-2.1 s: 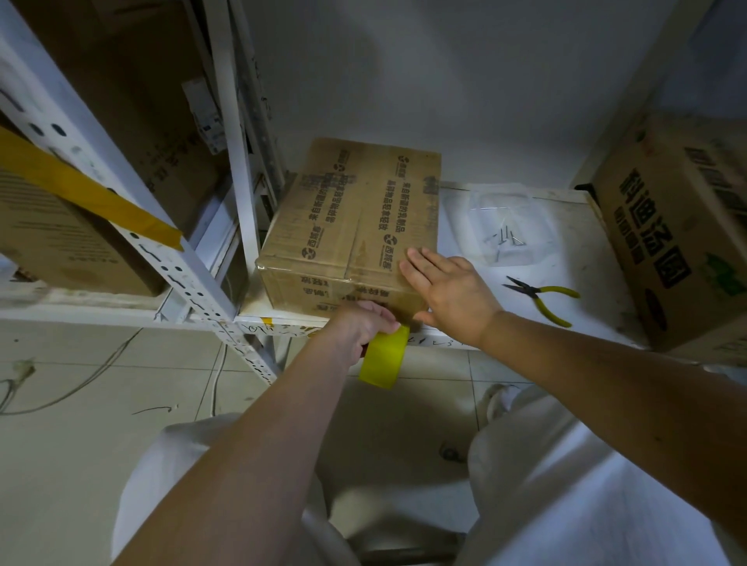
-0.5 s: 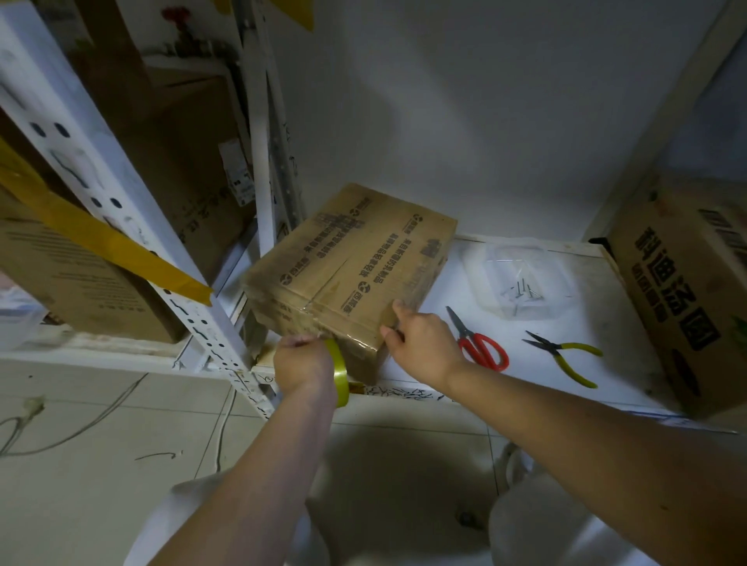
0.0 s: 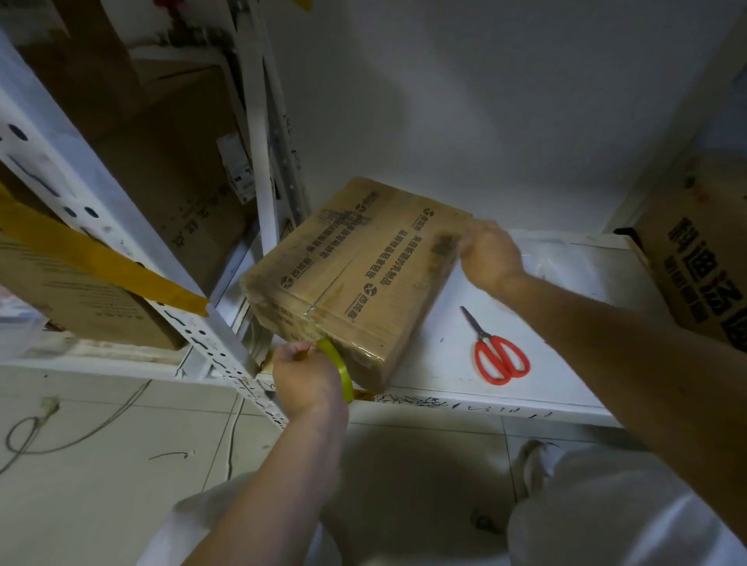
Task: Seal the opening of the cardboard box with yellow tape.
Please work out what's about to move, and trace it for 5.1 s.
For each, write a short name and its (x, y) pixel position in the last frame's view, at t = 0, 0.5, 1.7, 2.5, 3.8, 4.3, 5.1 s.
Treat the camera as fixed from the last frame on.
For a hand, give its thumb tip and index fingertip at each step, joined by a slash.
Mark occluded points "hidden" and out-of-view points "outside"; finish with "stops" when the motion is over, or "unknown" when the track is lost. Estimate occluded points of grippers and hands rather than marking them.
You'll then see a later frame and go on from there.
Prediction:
small brown cardboard box: (356, 274) (356, 276) (380, 292) stops
yellow tape roll: (334, 371) (321, 360) (409, 372) (461, 367) (459, 374) (460, 380) (454, 386)
left hand: (311, 352)/(305, 340) (298, 345)/(296, 342) (396, 337)/(405, 333) (467, 353)/(433, 338) (441, 333)/(438, 340) (443, 343)/(441, 345) (448, 351)/(432, 350)
right hand: (465, 239)/(464, 231) (455, 224)/(457, 233) (446, 295)/(442, 296) (442, 317)/(452, 318) (412, 307)/(420, 303) (396, 310)/(420, 285) (413, 334)/(422, 289)

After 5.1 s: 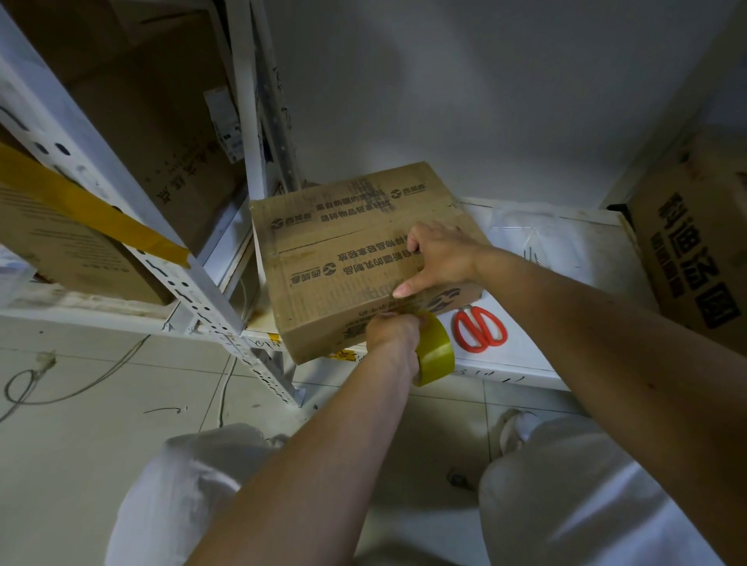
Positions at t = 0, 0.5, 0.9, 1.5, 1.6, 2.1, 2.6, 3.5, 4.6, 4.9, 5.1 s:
yellow tape roll: (432, 348) (436, 345) (433, 342) (428, 349) (429, 349) (432, 348) (418, 353) (376, 373) (372, 387) (368, 395) (378, 390)
red-handled scissors: (476, 326) (476, 326) (476, 326) (476, 326) (476, 326) (470, 326) (509, 337) (462, 332) (441, 349) (525, 349) (512, 331)
left hand: (429, 315)/(413, 312) (431, 312)/(416, 311) (428, 321)/(414, 309) (427, 321)/(423, 316) (428, 318)/(419, 313) (427, 320)/(416, 314) (419, 329)/(414, 321) (387, 351)/(385, 337) (392, 362)/(385, 345) (386, 369)/(380, 356) (397, 366)/(391, 353)
right hand: (393, 295)/(406, 252) (413, 301)/(404, 251) (403, 303)/(406, 252) (407, 297)/(411, 247) (422, 266)/(437, 253) (467, 316)/(485, 309) (505, 349)/(518, 334) (452, 349)/(467, 347) (423, 363)/(446, 358) (500, 361)/(534, 361) (501, 337)/(529, 342)

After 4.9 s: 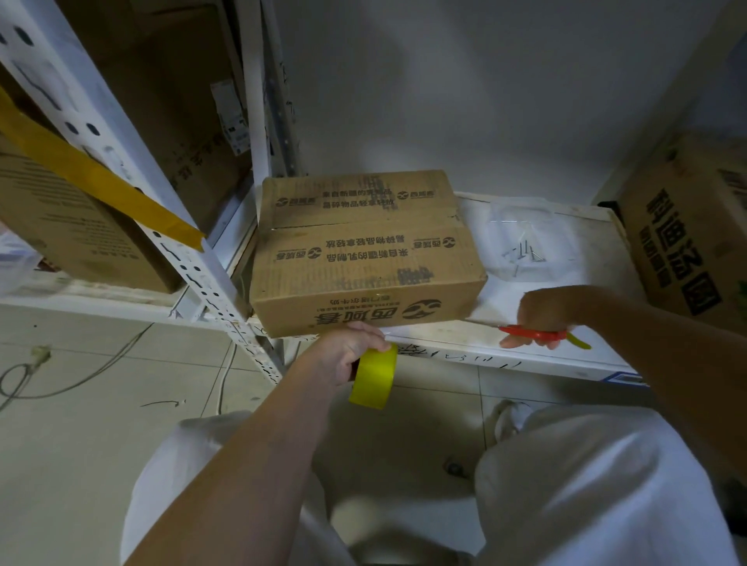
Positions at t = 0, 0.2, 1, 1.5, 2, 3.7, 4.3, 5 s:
small brown cardboard box: (364, 250) (364, 250) (364, 250) (364, 250) (364, 250) (361, 239) (373, 236) (387, 240)
yellow tape roll: (373, 377) (383, 372) (384, 358) (370, 370) (371, 375) (323, 301) (315, 286) (283, 278)
red-handled scissors: (523, 331) (510, 317) (498, 312) (491, 308) stops
left hand: (390, 352)/(384, 339) (401, 349)/(395, 336) (400, 333)/(393, 321) (386, 344)/(379, 330) (389, 351)/(383, 337) (312, 285)/(297, 286) (301, 266)/(284, 263) (277, 254)/(262, 249)
right hand: (499, 345)/(531, 344) (499, 324)/(526, 328) (382, 287)/(386, 247) (366, 298)/(392, 262) (392, 294)/(400, 251) (471, 224)/(476, 193) (479, 209)/(482, 195) (440, 260)/(463, 241)

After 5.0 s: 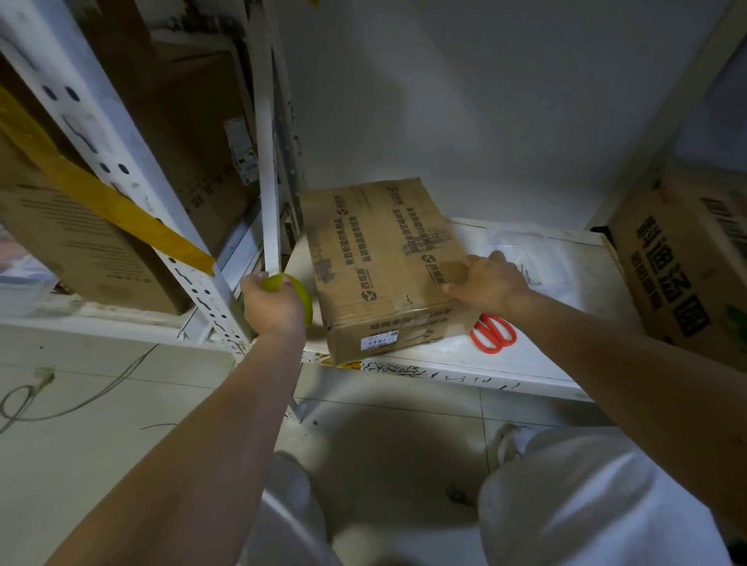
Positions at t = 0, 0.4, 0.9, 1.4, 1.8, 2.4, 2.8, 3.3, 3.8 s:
yellow tape roll: (288, 301) (291, 287) (354, 315) (375, 329) (374, 379) (369, 373) stops
left hand: (283, 278)/(268, 274) (287, 262)/(273, 254) (356, 284)/(345, 269) (394, 318)/(362, 287) (377, 346)/(366, 350) (368, 336)/(351, 343) (370, 338)/(354, 345) (367, 341)/(356, 346) (369, 344)/(356, 349)
right hand: (438, 283)/(459, 266) (365, 268)/(366, 256) (347, 274)/(349, 271) (365, 270)/(372, 273) (357, 310)/(367, 315) (339, 297)/(345, 300) (335, 306)/(346, 305) (319, 307)/(349, 280) (327, 322)/(351, 290)

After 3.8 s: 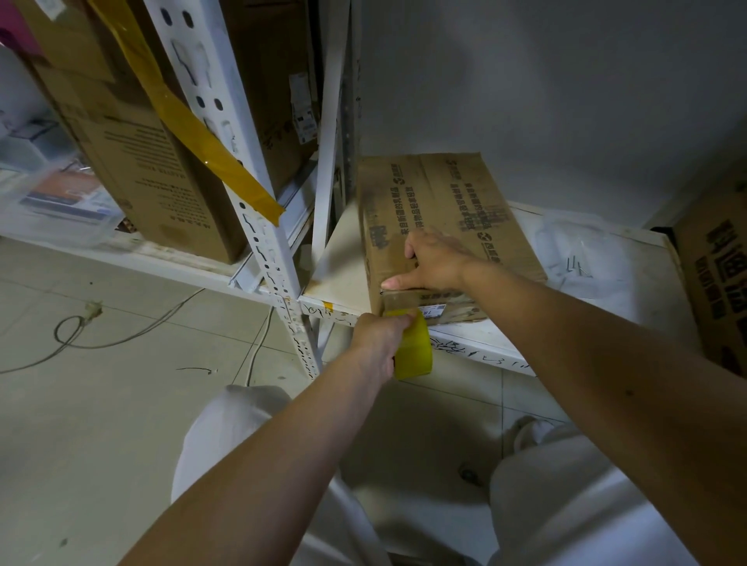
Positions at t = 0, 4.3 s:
right hand: (381, 285)/(405, 258) (535, 348)/(547, 349)

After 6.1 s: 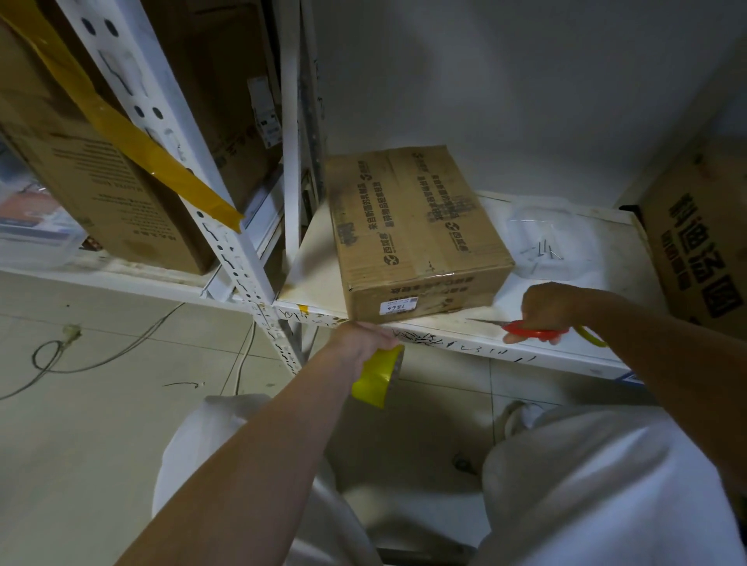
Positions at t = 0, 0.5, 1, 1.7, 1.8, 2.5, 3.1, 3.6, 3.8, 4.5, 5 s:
yellow tape roll: (377, 375) (409, 369) (410, 365) (379, 366) (376, 367) (375, 374) (390, 356) (409, 332) (414, 330) (422, 323) (418, 325)
red-handled scissors: (522, 329) (546, 327) (505, 308) (521, 299) stops
left hand: (402, 347)/(397, 339) (430, 340)/(423, 334) (428, 336)/(422, 329) (397, 334)/(393, 329) (396, 335)/(392, 331) (391, 339)/(387, 335) (386, 317)/(399, 315) (399, 286)/(413, 285) (404, 279)/(425, 285) (414, 273)/(437, 285) (414, 271)/(435, 274)
right hand: (496, 333)/(540, 338) (541, 330)/(552, 317) (518, 293)/(526, 297) (369, 290)/(377, 245) (370, 291)/(379, 244) (347, 300)/(387, 271) (410, 263)/(419, 280) (426, 280)/(429, 278) (428, 287)/(429, 270) (440, 287)/(446, 281) (425, 284)/(432, 277)

